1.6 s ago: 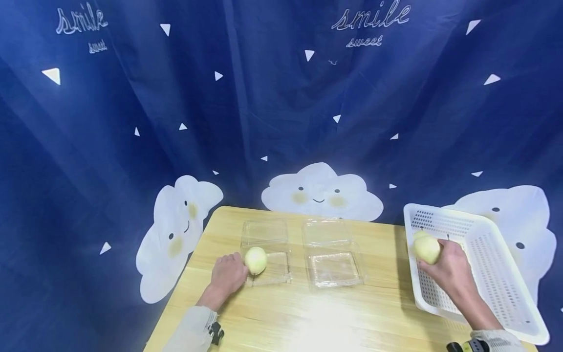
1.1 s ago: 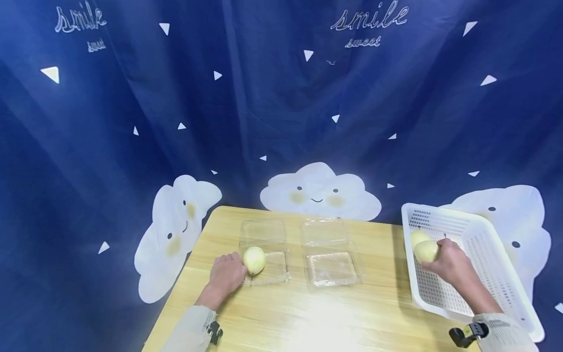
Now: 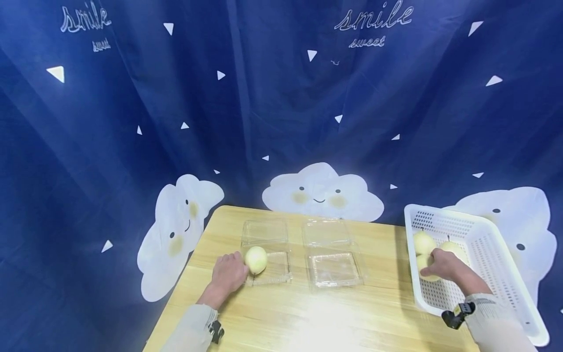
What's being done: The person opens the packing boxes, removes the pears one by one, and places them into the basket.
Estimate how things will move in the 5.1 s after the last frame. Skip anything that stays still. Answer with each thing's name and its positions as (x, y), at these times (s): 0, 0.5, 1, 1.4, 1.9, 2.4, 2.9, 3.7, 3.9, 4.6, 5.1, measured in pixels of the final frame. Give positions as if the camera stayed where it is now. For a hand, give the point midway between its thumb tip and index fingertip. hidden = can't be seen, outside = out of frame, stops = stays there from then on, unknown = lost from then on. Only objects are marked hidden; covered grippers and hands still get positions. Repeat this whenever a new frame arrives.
right hand: (428, 270) (426, 269) (425, 258) (428, 245) (406, 235) (370, 232) (344, 237) (308, 243) (301, 245) (276, 251) (263, 256)

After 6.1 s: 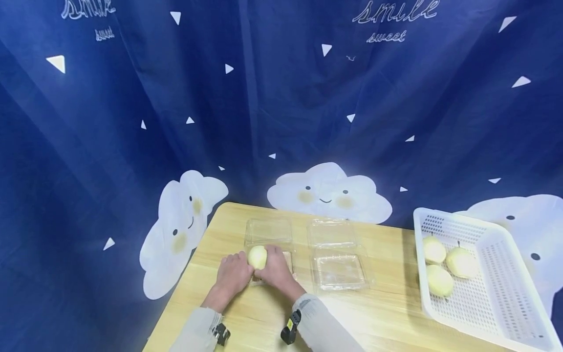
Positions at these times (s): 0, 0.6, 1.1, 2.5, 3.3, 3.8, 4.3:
pale yellow pear: (259, 258) (258, 258) (260, 258) (291, 259) (322, 256) (347, 254) (368, 253)
right hand: (258, 263) (255, 261) (258, 261) (286, 261) (320, 258) (348, 256) (370, 255)

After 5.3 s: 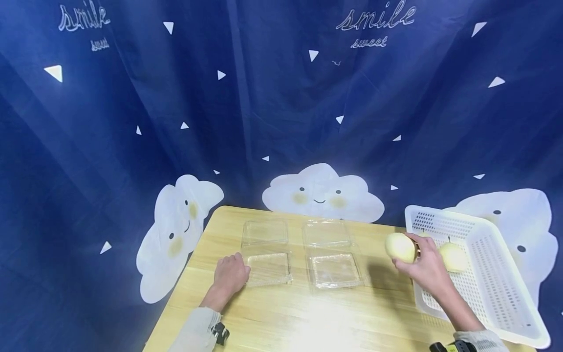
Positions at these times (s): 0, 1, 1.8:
pale yellow pear: (400, 247) (438, 254) (458, 265)
right hand: (401, 249) (440, 256) (462, 262)

